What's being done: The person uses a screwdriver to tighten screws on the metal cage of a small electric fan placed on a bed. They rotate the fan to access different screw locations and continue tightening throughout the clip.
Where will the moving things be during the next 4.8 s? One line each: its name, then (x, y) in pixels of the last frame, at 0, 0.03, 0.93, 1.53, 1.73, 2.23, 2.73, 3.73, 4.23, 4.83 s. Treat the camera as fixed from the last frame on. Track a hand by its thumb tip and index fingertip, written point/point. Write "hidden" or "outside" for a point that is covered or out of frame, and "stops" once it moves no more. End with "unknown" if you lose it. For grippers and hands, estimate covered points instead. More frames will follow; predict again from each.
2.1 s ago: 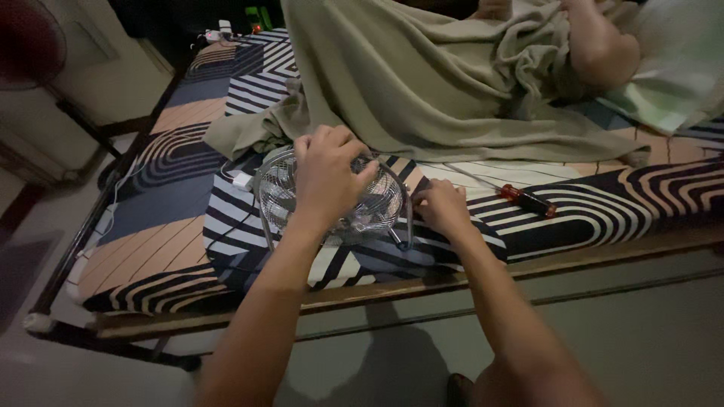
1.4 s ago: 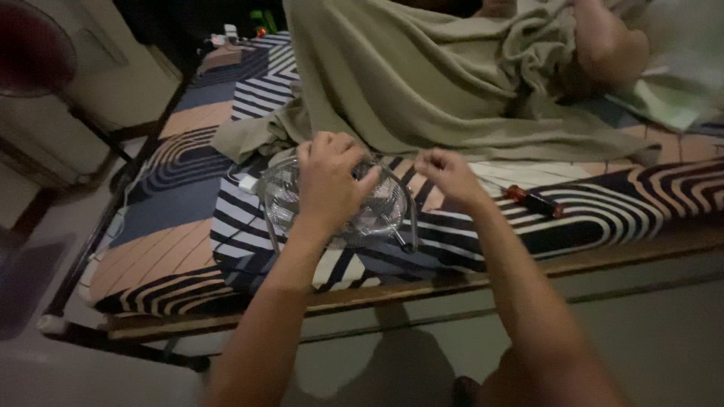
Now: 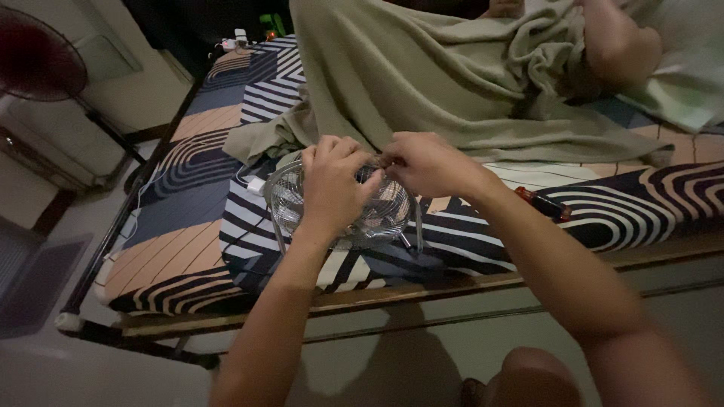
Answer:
right hand: (388, 171)/(383, 165) (388, 171)/(383, 165) (392, 175)/(395, 176) (390, 172)/(392, 174) stops

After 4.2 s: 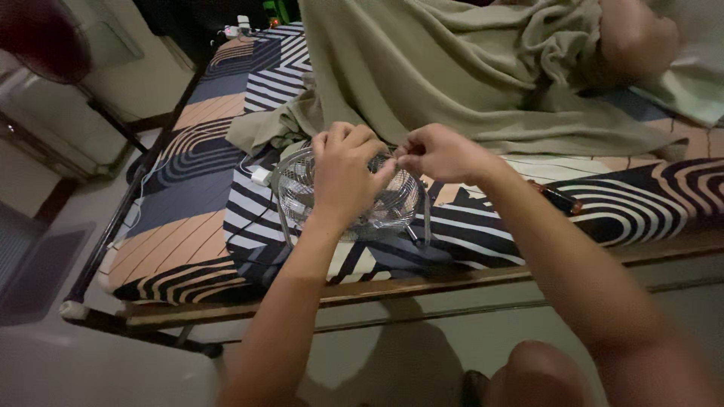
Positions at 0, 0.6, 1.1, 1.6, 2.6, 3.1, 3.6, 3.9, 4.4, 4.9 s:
small metal cage fan: (352, 191) (352, 191) (351, 191) (352, 194) (352, 185) (337, 192) stops
left hand: (392, 164)/(383, 154) (393, 165)/(382, 153) (390, 161)/(381, 150) (380, 159)/(383, 146) (337, 156)/(327, 134) (255, 213)/(246, 202) (271, 222)/(280, 213) (266, 219)/(277, 221) (227, 193)/(230, 194) (250, 175)/(253, 171)
right hand: (398, 163)/(398, 165) (396, 162)/(399, 161) (440, 158)/(439, 153) (521, 182)/(524, 176) (444, 204)/(445, 204) (430, 171)/(434, 168) (258, 227)/(255, 217) (270, 239)/(267, 229) (377, 244)/(391, 233) (365, 231)/(380, 212)

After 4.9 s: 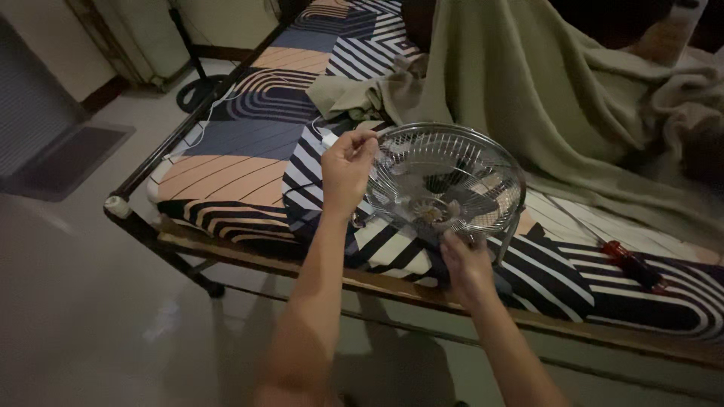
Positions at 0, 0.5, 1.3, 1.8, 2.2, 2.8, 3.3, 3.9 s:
left hand: (374, 141)/(376, 138) (380, 144)/(377, 140) (389, 141)/(387, 135) (377, 190)/(377, 181) (392, 210)/(389, 196) (405, 216)/(410, 216) (407, 214)/(413, 213) (371, 153)/(372, 150)
right hand: (450, 234)/(463, 221) (447, 232)/(479, 227) (447, 237)/(475, 232) (445, 253)/(452, 245) (407, 225)/(409, 212) (420, 220)/(419, 209) (420, 219)/(424, 212) (470, 258)/(467, 255)

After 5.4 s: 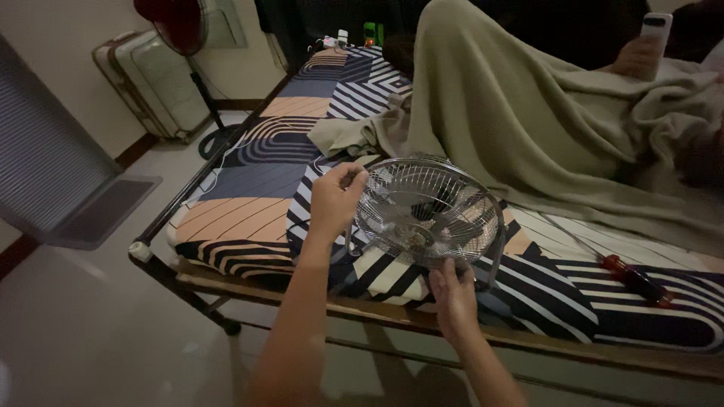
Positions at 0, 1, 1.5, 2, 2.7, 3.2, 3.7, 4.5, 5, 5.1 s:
small metal cage fan: (428, 215) (431, 213) (431, 213) (437, 221) stops
left hand: (365, 174)/(365, 173) (370, 175)/(374, 168) (370, 177)/(372, 171) (374, 196)/(375, 187) (374, 194)/(374, 185) (373, 193)/(373, 185) (375, 196)/(374, 188) (375, 196)/(374, 192) (374, 196)/(374, 186) (375, 195)/(376, 186)
right hand: (451, 259)/(454, 256) (454, 259)/(467, 253) (455, 259)/(465, 254) (471, 263)/(473, 253) (470, 263)/(479, 252) (471, 263)/(477, 255) stops

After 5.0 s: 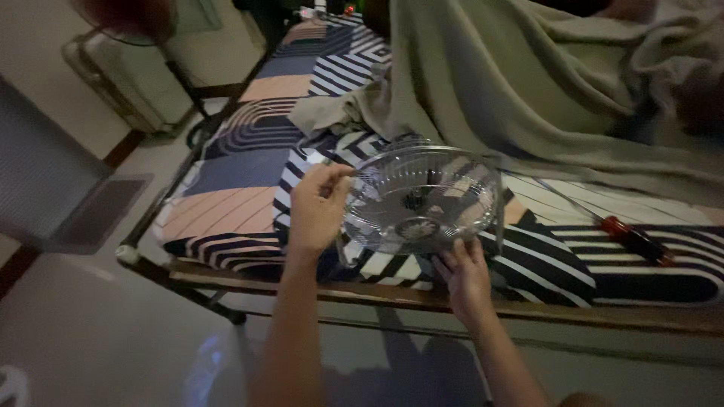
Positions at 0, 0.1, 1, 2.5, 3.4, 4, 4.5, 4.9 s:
small metal cage fan: (420, 200) (421, 198) (424, 197) (405, 203) stops
left hand: (350, 180)/(349, 170) (350, 179)/(351, 169) (352, 178)/(354, 172) (340, 184)/(338, 179) stops
right hand: (460, 241)/(462, 227) (460, 240)/(462, 227) (537, 208)/(541, 210) (417, 139)/(421, 138) (351, 177)/(353, 175) (342, 174)/(352, 172) (350, 176)/(353, 173) (351, 175)/(352, 181)

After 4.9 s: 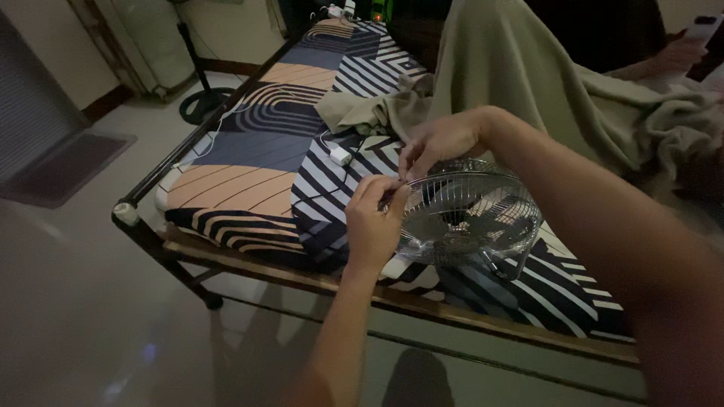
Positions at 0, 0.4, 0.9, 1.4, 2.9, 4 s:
right hand: (409, 181)/(405, 187) (409, 181)/(404, 189) (402, 181)/(427, 180) (412, 180)/(411, 180) (415, 174)/(420, 172) (619, 254)/(634, 244)

